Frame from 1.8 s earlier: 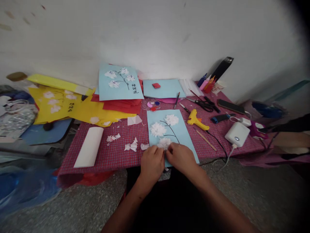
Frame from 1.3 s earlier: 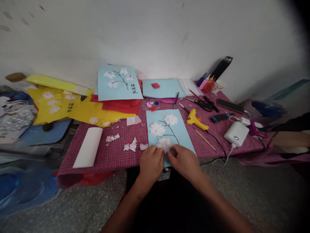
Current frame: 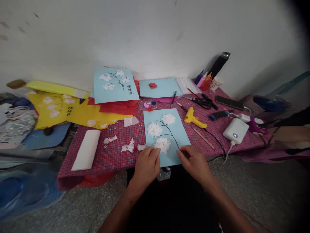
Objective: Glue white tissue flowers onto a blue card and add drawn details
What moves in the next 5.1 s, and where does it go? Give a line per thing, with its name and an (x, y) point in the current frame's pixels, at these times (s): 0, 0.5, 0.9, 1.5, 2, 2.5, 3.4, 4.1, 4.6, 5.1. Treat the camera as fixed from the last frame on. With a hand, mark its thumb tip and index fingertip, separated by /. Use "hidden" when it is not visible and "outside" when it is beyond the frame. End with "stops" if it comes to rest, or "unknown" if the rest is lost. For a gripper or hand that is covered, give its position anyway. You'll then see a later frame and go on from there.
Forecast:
right hand: (178, 151)/(179, 154) (205, 157)/(204, 158) (201, 158)/(199, 159) (201, 159)/(200, 159) (221, 155)/(220, 155) (190, 165)/(189, 166) (167, 164)/(162, 155) (167, 162)/(163, 154) (175, 162)/(169, 157) (194, 160)/(192, 158)

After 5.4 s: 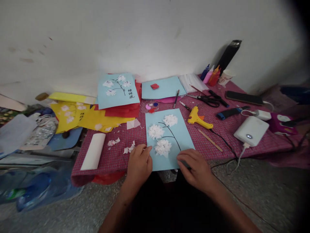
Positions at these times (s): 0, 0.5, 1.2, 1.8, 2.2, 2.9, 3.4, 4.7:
left hand: (147, 156)/(153, 148) (152, 155)/(157, 149) (160, 162)/(164, 157) (161, 161)/(163, 157) (161, 160)/(164, 155) (162, 160)/(165, 156) (162, 159)/(165, 154) (159, 156)/(159, 151)
right hand: (181, 163)/(177, 160) (178, 161)/(175, 160) (172, 161)/(168, 158) (173, 161)/(170, 159) (171, 161)/(167, 156) (170, 160)/(165, 154) (172, 160)/(168, 156) (174, 161)/(169, 158)

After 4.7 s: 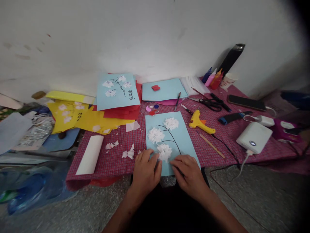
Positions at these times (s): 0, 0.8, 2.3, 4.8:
yellow hot glue gun: (198, 122) (198, 122) (197, 122) (164, 146)
right hand: (175, 167)/(170, 164) (164, 155)/(159, 154) (200, 134)/(197, 126) (171, 151)/(172, 154)

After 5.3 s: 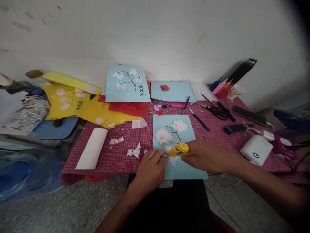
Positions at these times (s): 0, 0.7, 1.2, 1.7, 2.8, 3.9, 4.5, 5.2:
yellow hot glue gun: (178, 150) (227, 135) (208, 129) stops
small white tissue scrap: (130, 152) (130, 152) (130, 152) (130, 152) (154, 170) (162, 188) (164, 154) (165, 153)
left hand: (163, 165)/(169, 159) (162, 165)/(169, 159) (162, 171)/(167, 165) (126, 155)/(129, 150) (155, 175)/(154, 173) (160, 191)/(167, 189) (164, 154)/(166, 154) (165, 154)/(166, 155)
right hand: (185, 156)/(185, 159) (224, 141)/(226, 152) (210, 136)/(211, 129) (207, 154)/(206, 147) (161, 181)/(159, 177) (165, 190)/(166, 192) (204, 158)/(202, 156) (202, 159)/(200, 157)

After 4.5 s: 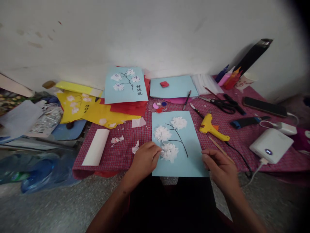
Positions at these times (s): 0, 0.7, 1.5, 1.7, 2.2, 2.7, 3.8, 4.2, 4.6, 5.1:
small white tissue scrap: (135, 150) (135, 150) (135, 150) (135, 150) (135, 150) (135, 150) (136, 150) (131, 154) (147, 171) (151, 174)
left hand: (160, 151)/(163, 152) (162, 152)/(164, 152) (160, 152)/(164, 148) (160, 151)/(164, 149) (163, 151)/(164, 153) (148, 156)/(154, 153) (134, 153)/(136, 152) (130, 158)/(133, 156) (145, 174)/(150, 173) (150, 176)/(154, 175)
right hand: (203, 155)/(202, 153) (201, 156)/(200, 154) (201, 156)/(199, 154) (201, 156)/(199, 155) (201, 157)/(199, 155) (202, 157)/(199, 155) (197, 181)/(195, 176) (177, 183)/(175, 182) (151, 177)/(150, 171) (154, 179)/(154, 179)

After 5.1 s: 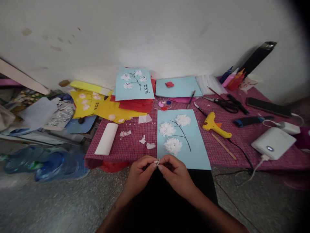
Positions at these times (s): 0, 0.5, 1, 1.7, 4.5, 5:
yellow hot glue gun: (213, 124) (213, 124) (213, 124) (211, 122) hidden (188, 142)
small white tissue scrap: (157, 162) (161, 165) (164, 167) (176, 159) (172, 158) (172, 158)
left hand: (156, 164)/(160, 164) (158, 166)/(161, 164) (162, 171)/(165, 171) (168, 161)/(174, 161) (167, 159)/(172, 159) (167, 159)/(171, 159)
right hand: (160, 166)/(160, 166) (162, 165)/(164, 168) (165, 170)/(166, 169) (216, 130)/(217, 123) unknown

